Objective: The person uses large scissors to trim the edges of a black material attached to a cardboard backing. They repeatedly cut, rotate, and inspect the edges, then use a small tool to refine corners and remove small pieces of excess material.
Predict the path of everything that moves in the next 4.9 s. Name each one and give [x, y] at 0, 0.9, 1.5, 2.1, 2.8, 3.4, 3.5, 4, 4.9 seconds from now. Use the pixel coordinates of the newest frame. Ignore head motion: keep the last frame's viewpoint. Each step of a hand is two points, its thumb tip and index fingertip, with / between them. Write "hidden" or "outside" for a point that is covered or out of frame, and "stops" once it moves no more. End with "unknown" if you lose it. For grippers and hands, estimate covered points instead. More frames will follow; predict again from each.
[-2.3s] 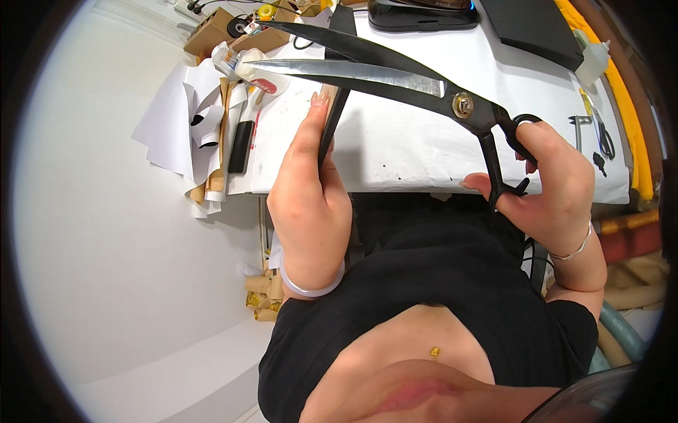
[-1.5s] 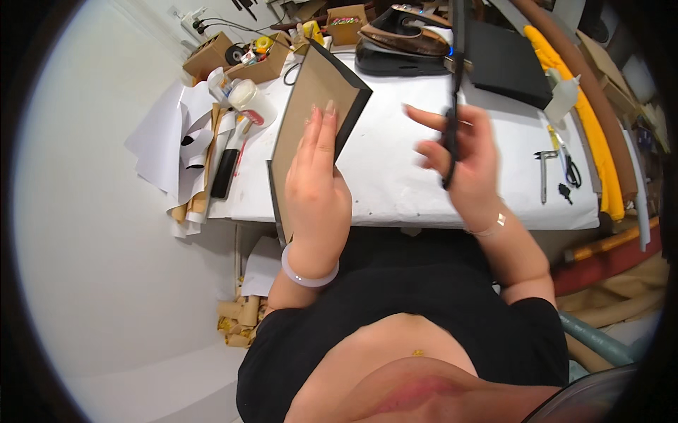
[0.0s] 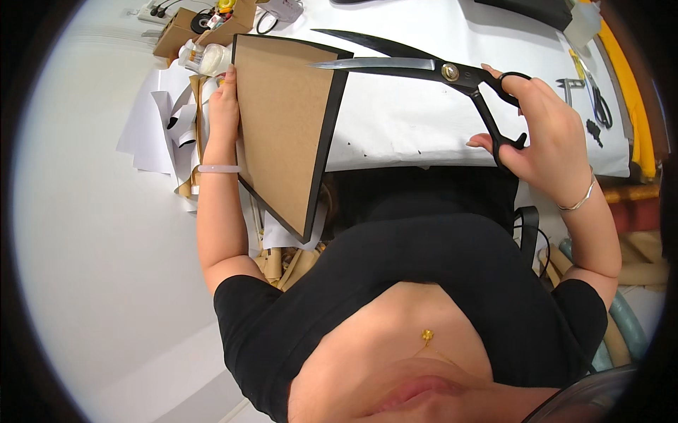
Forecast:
large black tailor scissors: [450, 73] [431, 81] [435, 81] [437, 80] [438, 79] [438, 79] [438, 79] [434, 80] outside
black-covered cardboard panel: [286, 122] [288, 127] [288, 127] [289, 125] [290, 124] [293, 124] [293, 124] [297, 126] [271, 66]
left hand: [229, 67]/[247, 89] [230, 71]/[251, 84] [227, 71]/[247, 91] [230, 68]/[250, 84] [232, 65]/[253, 84] [233, 67]/[253, 83] [232, 67]/[252, 83] [236, 68]/[254, 87] [186, 57]/[210, 49]
right hand: [482, 137]/[498, 78] [470, 141]/[486, 88] [477, 141]/[492, 91] [478, 140]/[494, 90] [483, 138]/[494, 85] [481, 138]/[493, 86] [481, 138]/[493, 86] [479, 132]/[498, 94] [484, 57]/[509, 36]

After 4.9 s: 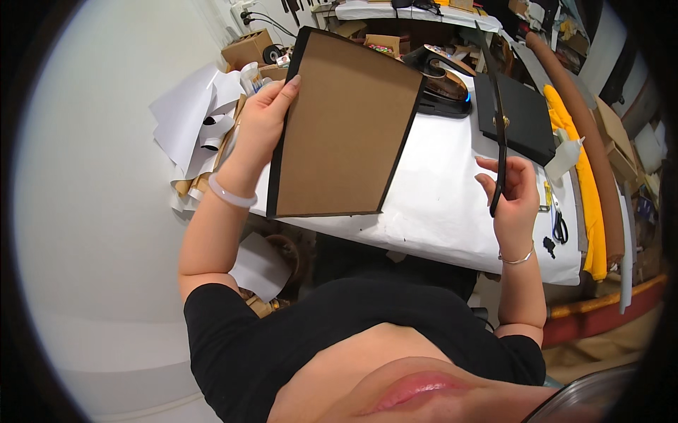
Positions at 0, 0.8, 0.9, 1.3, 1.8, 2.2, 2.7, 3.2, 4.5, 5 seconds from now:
large black tailor scissors: [501, 121] [505, 180] [509, 180] [508, 180] [509, 181] [506, 181] [510, 178] [484, 142] [451, 227] [447, 224]
black-covered cardboard panel: [342, 129] [401, 123] [401, 120] [401, 121] [400, 121] [400, 122] [403, 120] [407, 129] [332, 141] [331, 147]
left hand: [293, 82]/[308, 89] [386, 169]/[380, 139] [386, 170]/[380, 140] [383, 173]/[377, 142] [382, 175]/[376, 143] [382, 175]/[378, 144] [387, 173]/[383, 143] [399, 187]/[402, 154] [270, 74]/[282, 73] [265, 80]/[274, 88]
right hand: [479, 176]/[499, 165] [503, 231]/[535, 193] [505, 231]/[539, 194] [506, 230]/[537, 197] [506, 229]/[536, 198] [503, 233]/[532, 198] [518, 208]/[541, 187] [441, 208]/[471, 183] [476, 279]/[457, 256] [456, 290]/[462, 259]

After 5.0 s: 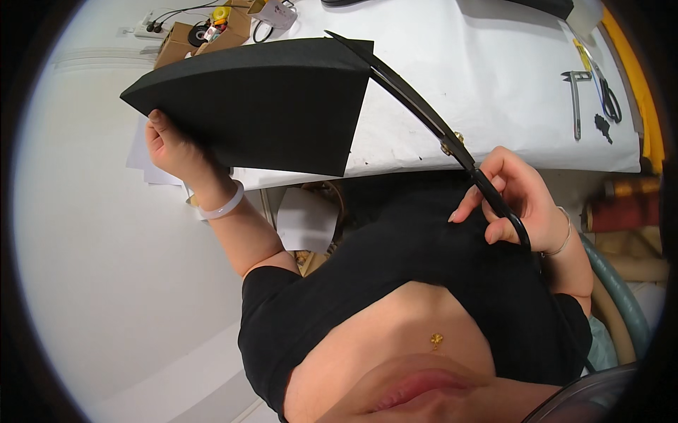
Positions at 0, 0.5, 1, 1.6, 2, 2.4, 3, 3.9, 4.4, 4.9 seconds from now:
large black tailor scissors: [452, 144] [447, 142] [446, 139] [418, 28] outside [500, 5] outside outside hidden outside
black-covered cardboard panel: [270, 106] [264, 109] [261, 111] [313, 140] [360, 32] [343, 51] [317, 101] [312, 109] [310, 114] [308, 114]
left hand: [149, 113]/[173, 101] [145, 124]/[168, 113] [141, 129]/[165, 113] [205, 179]/[199, 181] [238, 104]/[199, 69] [265, 27]/[297, 26] [251, 45]/[286, 53] unknown
right hand: [482, 246]/[489, 189] [470, 239]/[487, 188] [471, 223]/[486, 186] [433, 62]/[429, 85] [489, 23]/[489, 31] [464, 91]/[486, 69] [518, 82]/[559, 2] [516, 94]/outside [524, 64]/outside [543, 116]/[579, 23]

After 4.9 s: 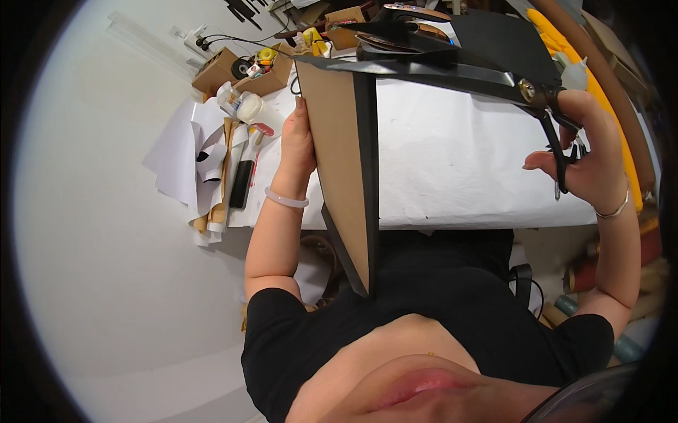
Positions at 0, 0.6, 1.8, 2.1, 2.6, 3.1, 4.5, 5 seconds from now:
large black tailor scissors: [525, 91] [513, 81] [574, 26] [561, 40] [531, 128] [539, 142] [413, 76] [431, 89]
black-covered cardboard panel: [343, 164] [342, 165] [307, 144] [262, 106] [331, 89] [338, 100] [332, 99] [362, 119]
left hand: [305, 99]/[314, 118] [274, 106]/[301, 107] [226, 134]/[232, 114] [257, 133]/[231, 101] [324, 176]/[312, 119] [334, 187]/[318, 140] [384, 157]/[352, 121] [308, 100]/[311, 88]
right hand: [527, 169]/[551, 104] [556, 159]/[576, 86] [581, 108]/[612, 85] [552, 130]/[593, 84] [517, 186]/[575, 136] [521, 184]/[553, 134] [394, 168]/[423, 134] [397, 157]/[425, 138]

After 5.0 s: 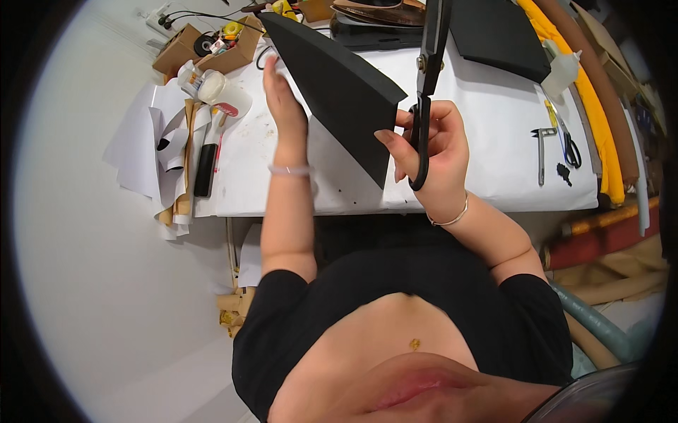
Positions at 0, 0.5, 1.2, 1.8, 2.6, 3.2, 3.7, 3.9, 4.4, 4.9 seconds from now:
large black tailor scissors: [428, 66] [503, 127] [504, 151] [504, 161] [528, 98] [482, 111] [485, 120] [482, 122] [484, 115] [484, 115]
black-covered cardboard panel: [344, 95] [329, 105] [326, 129] [331, 130] [316, 133] [307, 131] [297, 130] [307, 135] [343, 168] [380, 152]
left hand: [279, 73]/[283, 60] [291, 42]/[314, 57] [273, 57]/[304, 79] [278, 62]/[306, 80] [269, 67]/[299, 79] [269, 69]/[296, 81] [292, 75]/[299, 107] [311, 82]/[314, 116] [359, 109]/[361, 140] [279, 113]/[300, 108]
right hand: [385, 139]/[416, 119] [482, 176]/[519, 122] [488, 187]/[521, 123] [502, 169]/[518, 122] [494, 167]/[525, 135] [470, 166]/[493, 147] [496, 155]/[501, 139] [492, 155]/[498, 140] [449, 149]/[457, 101] [449, 126]/[454, 110]

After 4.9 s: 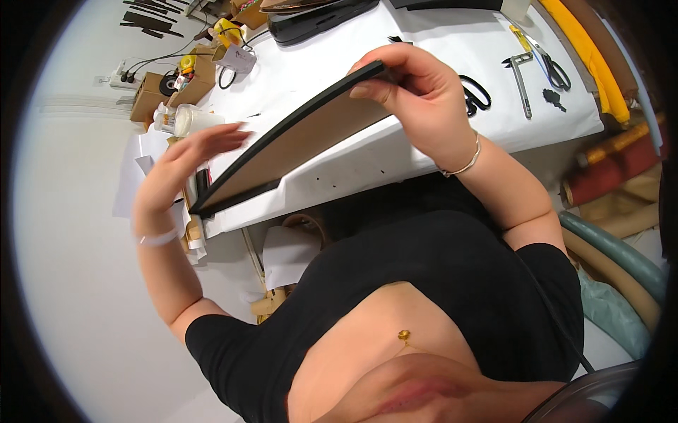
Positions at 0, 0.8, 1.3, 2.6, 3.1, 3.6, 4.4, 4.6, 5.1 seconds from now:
black-covered cardboard panel: [291, 146] [303, 138] [317, 133] [304, 132] [299, 135] [300, 136] [302, 139] stops
left hand: [212, 141]/[237, 126] [318, 127]/[335, 104] [321, 130]/[338, 112] [353, 124]/[338, 102] [367, 119]/[340, 106] [369, 121]/[340, 111] [374, 123]/[346, 110] [369, 128]/[345, 111] [363, 131]/[346, 112]
right hand: [359, 91]/[353, 73] [370, 118]/[367, 98] [387, 112]/[375, 103] [372, 92]/[365, 101] [376, 93]/[369, 101] [375, 100]/[364, 99] [385, 109]/[380, 106] [385, 110]/[381, 105] [386, 115]/[384, 105]

